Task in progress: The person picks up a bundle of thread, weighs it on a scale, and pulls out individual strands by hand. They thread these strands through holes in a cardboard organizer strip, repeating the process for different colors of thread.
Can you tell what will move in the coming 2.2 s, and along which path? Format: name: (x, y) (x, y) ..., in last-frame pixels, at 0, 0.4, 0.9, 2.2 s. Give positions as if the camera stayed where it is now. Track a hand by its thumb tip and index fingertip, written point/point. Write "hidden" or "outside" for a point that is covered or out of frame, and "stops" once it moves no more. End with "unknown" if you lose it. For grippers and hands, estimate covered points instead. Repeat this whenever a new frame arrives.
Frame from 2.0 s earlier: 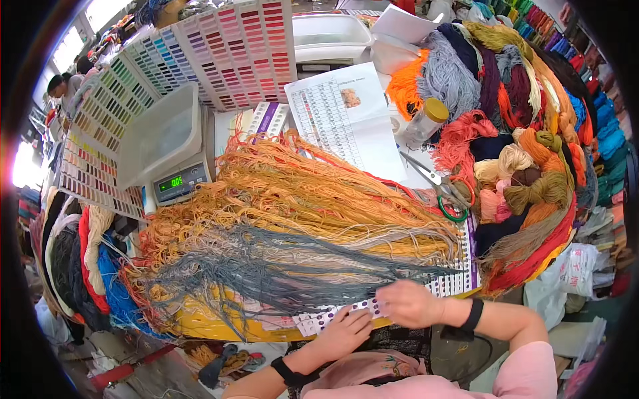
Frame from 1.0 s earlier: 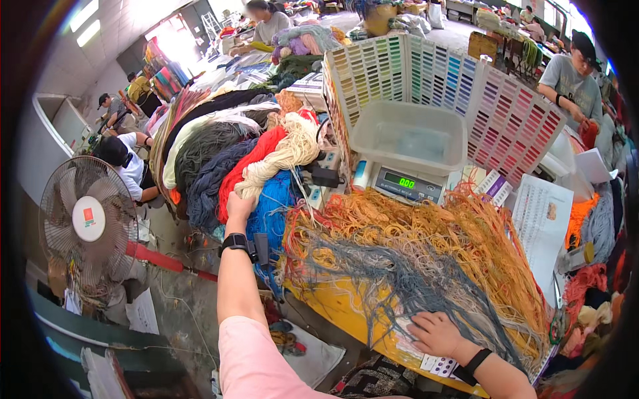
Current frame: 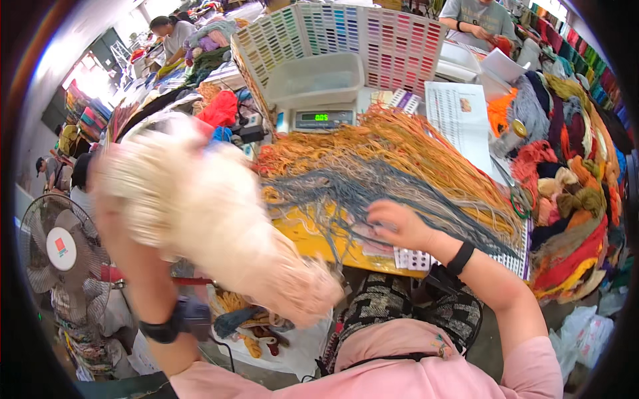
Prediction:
cream thread bundle: (205, 209) (389, 262) (423, 290) (461, 303)
left hand: (139, 177)/(124, 150) (333, 218)/(332, 199) (387, 267)/(375, 241) (391, 274)/(394, 250)
right hand: (380, 233)/(372, 220) (381, 299)/(371, 248) (406, 293)/(390, 266) (432, 287)/(415, 281)

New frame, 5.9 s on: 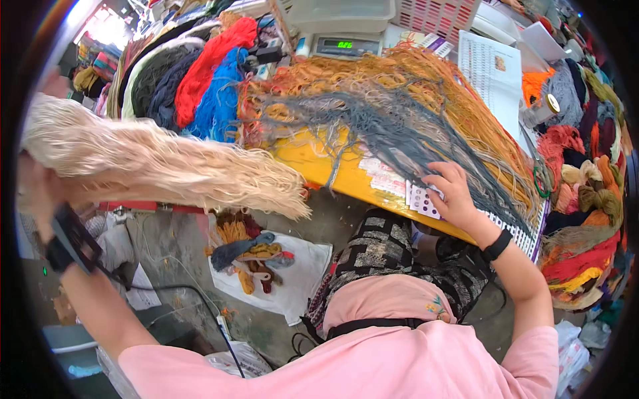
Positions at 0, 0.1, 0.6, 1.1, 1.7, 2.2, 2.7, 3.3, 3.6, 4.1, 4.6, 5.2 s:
cream thread bundle: (150, 165) (181, 173) (400, 211) (422, 220) (434, 235) (436, 241) (425, 228) (413, 227) (412, 222) (406, 218) (302, 212) (361, 187)
length of cream thread strands: hidden hidden hidden hidden (466, 223) (462, 233) (460, 223) (449, 222) (448, 216) (444, 208) (450, 195) (474, 190)
right hand: (434, 194)/(428, 182) (437, 196)/(434, 184) (410, 252)/(400, 225) (449, 224)/(441, 226) (476, 236)/(470, 238) (458, 240)/(452, 240) (466, 235)/(457, 236) (449, 232)/(445, 236) (453, 226)/(450, 228) (449, 220)/(443, 219) (575, 204)/(574, 208) (411, 202)/(415, 199)

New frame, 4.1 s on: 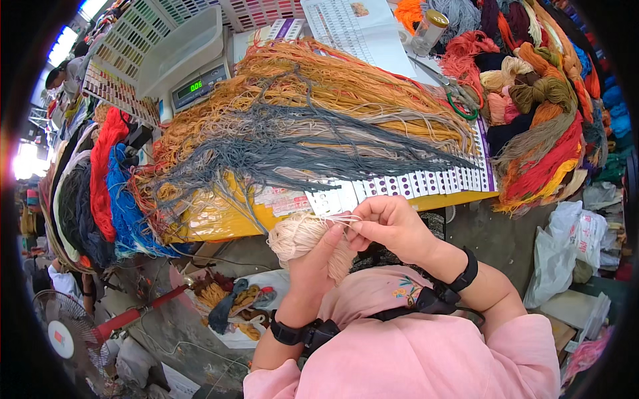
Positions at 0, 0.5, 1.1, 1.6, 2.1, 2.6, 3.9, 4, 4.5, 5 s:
cream thread bundle: (310, 244) (237, 266) (273, 217) (274, 220) (267, 218) (232, 261) (303, 241) (303, 242) (264, 258) (264, 226)
length of cream thread strands: (341, 218) (362, 179) (386, 158) (385, 159) (379, 161) (218, 211) stops
length of cream thread strands: hidden hidden hidden hidden hidden hidden (331, 215) (331, 216) (360, 220) (411, 164)
left hand: (338, 230)/(342, 213) (178, 266)/(181, 262) (312, 216)/(310, 224) (304, 210)/(310, 215) (288, 213)/(289, 217) (232, 243)/(251, 232) (320, 222)/(330, 210) (322, 223)/(331, 209) (216, 242)/(217, 254) (306, 202)/(311, 210)
right hand: (356, 225)/(349, 226) (514, 117)/(514, 123) (327, 206)/(328, 202) (316, 223)/(314, 205) (312, 218)/(313, 200) (316, 219)/(317, 203) (338, 227)/(331, 227) (338, 227)/(331, 226) (436, 185)/(433, 188) (338, 192)/(339, 190)

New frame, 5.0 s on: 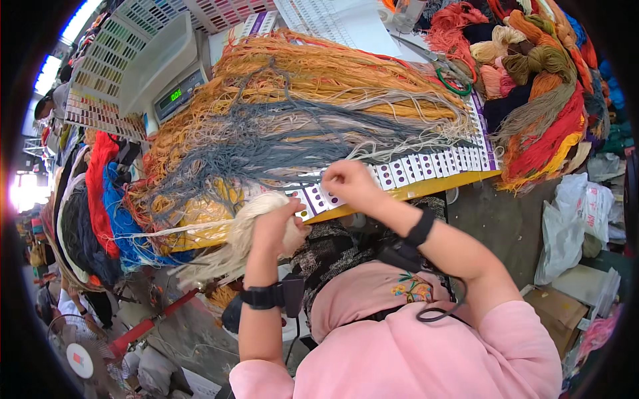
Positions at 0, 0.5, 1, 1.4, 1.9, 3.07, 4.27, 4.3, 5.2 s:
cream thread bundle: (255, 229) (277, 213) (277, 221) (214, 248) (274, 248) (285, 261) (302, 249) (309, 244) (323, 238)
length of cream thread strands: (399, 150) (390, 158) (384, 157) (243, 213) (208, 232) hidden hidden hidden hidden
left hand: (294, 200)/(301, 208) (307, 207)/(312, 211) (278, 208)/(286, 202) (177, 220)/(184, 220) (265, 229)/(282, 215) (246, 235)/(265, 218) (287, 236)/(306, 214) (295, 228)/(314, 205) (343, 220)/(360, 206)
right hand: (326, 187)/(327, 185) (317, 214)/(318, 202) (319, 206)/(316, 200) (311, 216)/(310, 193) (331, 206)/(335, 203) (483, 181)/(488, 175) (451, 91)/(452, 91) (427, 122)/(428, 121) (375, 218)/(369, 225)

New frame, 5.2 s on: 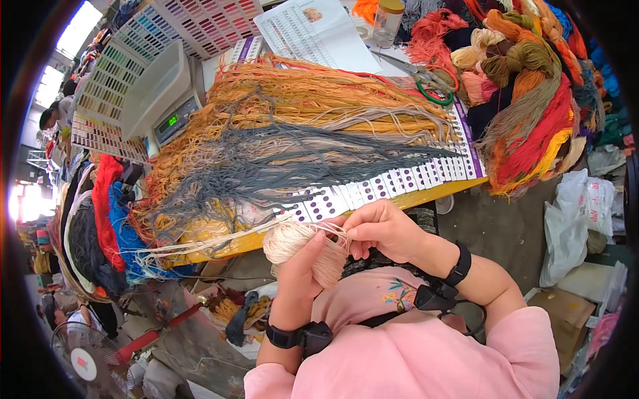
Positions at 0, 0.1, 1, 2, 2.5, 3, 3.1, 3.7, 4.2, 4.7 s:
cream thread bundle: (305, 250) (305, 251) (301, 253) (273, 228) (271, 237) (192, 271) (194, 272) (290, 281) (317, 275) (330, 273)
length of cream thread strands: (332, 228) (334, 232) (332, 226) (376, 161) (379, 163) (219, 239) (223, 235) hidden hidden hidden
white perforated thread organizer strip: (330, 202) (330, 202) (330, 202) (313, 214) (318, 212) (316, 215) (320, 213) stops
left hand: (321, 234)/(339, 220) (317, 233)/(335, 219) (316, 237)/(324, 224) (307, 220)/(308, 226) (275, 219)/(281, 208) (140, 255)/(145, 249) (155, 257)/(161, 249) (299, 278)/(304, 260) (337, 275)/(339, 251) (344, 268)/(346, 245)
right hand: (352, 231)/(346, 239) (351, 231)/(347, 239) (348, 233)/(347, 236) (321, 220)/(317, 209) (325, 216)/(320, 208) (315, 225)/(314, 204) (318, 223)/(319, 202) (332, 237)/(329, 219) (366, 238)/(366, 232) (359, 244)/(358, 241)

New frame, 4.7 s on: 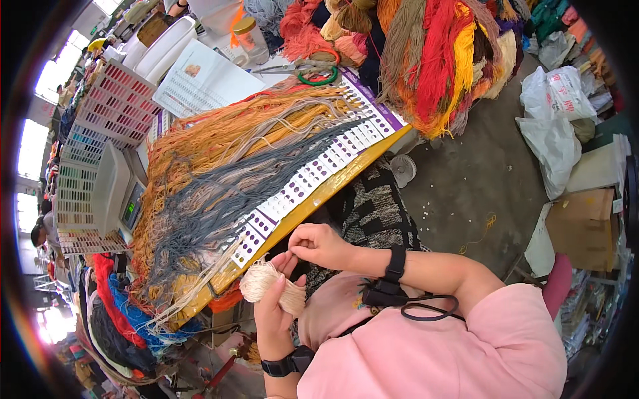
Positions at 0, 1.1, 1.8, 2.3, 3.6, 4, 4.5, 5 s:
cream thread bundle: (272, 286) (266, 292) (263, 295) (263, 297) hidden hidden (260, 299) (258, 297)
left hand: (279, 278)/(280, 256) (285, 287)/(292, 265) (280, 291)/(287, 270) (282, 292)/(292, 275) unknown
right hand: (294, 250)/(294, 248) (317, 275)/(316, 273) (316, 276)/(313, 273) (316, 277)/(314, 275) (319, 273)/(317, 273) (320, 273)/(318, 272) (319, 273)/(317, 272) (311, 273)/(309, 272)

